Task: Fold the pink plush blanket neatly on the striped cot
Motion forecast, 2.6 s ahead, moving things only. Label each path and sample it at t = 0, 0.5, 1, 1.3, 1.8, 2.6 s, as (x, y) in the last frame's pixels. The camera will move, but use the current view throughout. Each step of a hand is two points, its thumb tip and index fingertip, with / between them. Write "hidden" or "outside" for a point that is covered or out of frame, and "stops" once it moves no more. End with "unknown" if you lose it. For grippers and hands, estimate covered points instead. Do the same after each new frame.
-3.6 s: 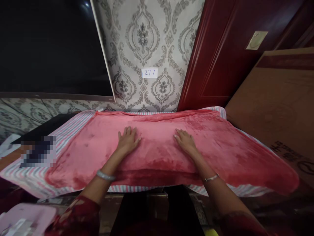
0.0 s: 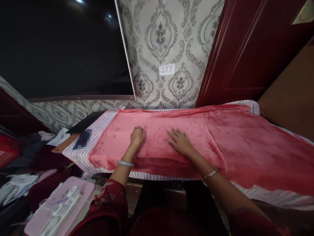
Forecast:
left hand: (145, 131)/(144, 131) (146, 133)/(144, 133) (141, 132)/(141, 137) (143, 141)/(138, 144) (142, 145)/(136, 147) (180, 162)/(187, 149)
right hand: (169, 140)/(168, 132) (186, 146)/(184, 138) (188, 146)/(186, 139) (188, 145)/(186, 138) (198, 147)/(196, 140) (213, 154)/(217, 145)

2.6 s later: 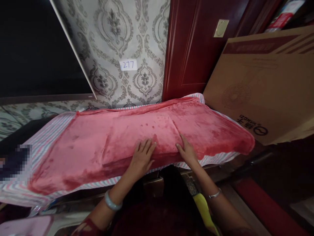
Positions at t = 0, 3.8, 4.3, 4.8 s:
small folded pink plush blanket: (140, 139) (148, 125) (167, 116) outside
right hand: (176, 143)/(179, 134) (159, 124)/(165, 117) (194, 116)/(199, 107) unknown

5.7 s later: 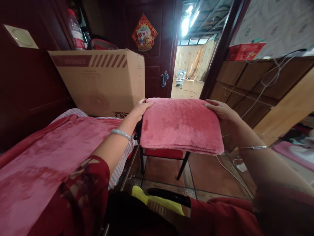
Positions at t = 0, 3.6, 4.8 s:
large pink plush blanket: (47, 167) (47, 167) outside
left hand: (154, 103)/(152, 99) outside/(11, 178) unknown

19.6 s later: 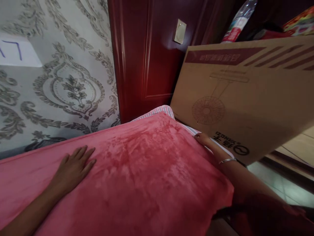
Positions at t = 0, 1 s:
right hand: (193, 137)/(192, 139) (219, 153)/(219, 158)

